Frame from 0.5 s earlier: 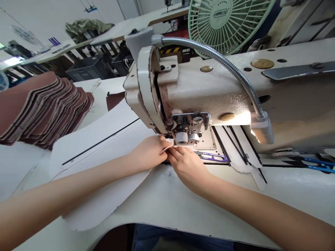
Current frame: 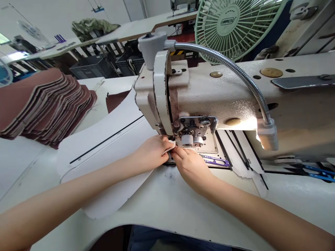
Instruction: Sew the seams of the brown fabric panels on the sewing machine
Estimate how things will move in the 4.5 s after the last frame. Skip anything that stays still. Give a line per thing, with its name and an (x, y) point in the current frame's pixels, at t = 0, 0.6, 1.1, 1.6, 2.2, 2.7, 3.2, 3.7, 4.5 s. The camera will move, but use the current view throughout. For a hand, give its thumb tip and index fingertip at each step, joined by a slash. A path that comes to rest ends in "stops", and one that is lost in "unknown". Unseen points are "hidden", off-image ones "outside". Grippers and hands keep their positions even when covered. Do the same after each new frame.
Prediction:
white-backed brown fabric panel with black stripe: (114, 152) (120, 145) (122, 142) (124, 140) (136, 136) (90, 217) (102, 222) (103, 214) (100, 201)
left hand: (162, 151)/(165, 155) (166, 149)/(171, 149) (167, 147)/(171, 148) (166, 147)/(170, 148) (162, 113)/(158, 105) (136, 199)/(146, 172) (156, 151)/(167, 140) (161, 149)/(172, 144) (164, 173)/(175, 170)
right hand: (176, 156)/(172, 157) (181, 151)/(176, 150) (178, 153)/(172, 149) (176, 155)/(171, 150) (171, 159)/(166, 156) (165, 172)/(149, 167) (159, 181)/(162, 184) (165, 175)/(170, 182) (207, 149)/(206, 145)

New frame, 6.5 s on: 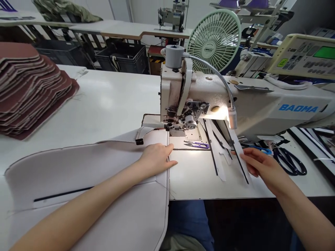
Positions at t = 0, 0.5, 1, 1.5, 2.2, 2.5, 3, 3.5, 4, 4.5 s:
white-backed brown fabric panel with black stripe: (97, 199) (96, 200) (99, 199) (104, 193) (124, 157) (129, 157) (127, 161) (118, 171) (116, 180) (113, 181)
white strip with black edge: (239, 152) (222, 164) (204, 178) (185, 193) (166, 178) (166, 178) (167, 180) (168, 183) stops
left hand: (174, 160)/(167, 156) (167, 157)/(168, 156) (165, 157)/(167, 157) (167, 154)/(165, 153) (157, 144)/(157, 145) (163, 145)/(160, 147) (165, 145)/(165, 146) (165, 140)/(169, 139) stops

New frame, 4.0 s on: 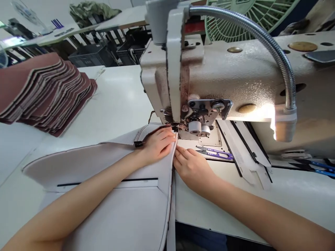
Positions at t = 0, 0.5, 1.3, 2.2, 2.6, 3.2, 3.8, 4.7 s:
white-backed brown fabric panel with black stripe: (110, 192) (108, 193) (115, 176) (110, 173) (112, 163) (112, 149) (112, 137) (111, 128)
white strip with black edge: (172, 202) (171, 200) (172, 194) (171, 191) (172, 178) (172, 164) (172, 153) (172, 151)
left hand: (170, 142)/(177, 143) (170, 142)/(176, 144) (168, 137)/(171, 138) (150, 201)/(177, 174) (159, 187)/(176, 166) (159, 177)/(174, 159) (163, 167)/(173, 150) (160, 150)/(171, 142)
right hand: (178, 159)/(174, 157) (177, 161)/(172, 158) (178, 160)/(174, 155) (174, 204)/(166, 195) (173, 192)/(168, 182) (172, 187)/(167, 174) (176, 174)/(170, 167) (179, 156)/(170, 146)

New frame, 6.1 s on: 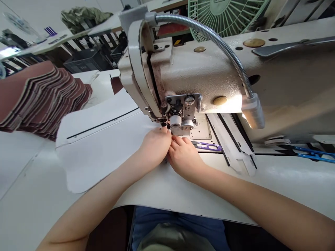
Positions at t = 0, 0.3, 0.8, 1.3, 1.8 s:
white-backed brown fabric panel with black stripe: (107, 139) (106, 137) (106, 136) (109, 134) (115, 128)
left hand: (162, 139)/(165, 139) (156, 144)/(163, 144) (158, 139)/(165, 139) (159, 140)/(165, 145) (161, 139)/(166, 144)
right hand: (167, 150)/(166, 146) (169, 154)/(162, 147) (169, 149)/(163, 142) (176, 147)/(167, 152) (175, 147)/(168, 154)

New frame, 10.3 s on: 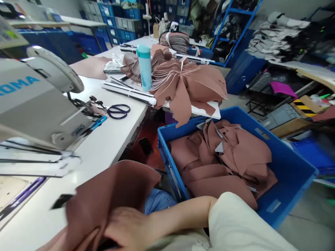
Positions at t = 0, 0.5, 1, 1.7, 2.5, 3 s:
brown fabric piece with black tabs: (107, 202) outside hidden hidden hidden hidden
right hand: outside/(95, 247) outside unknown

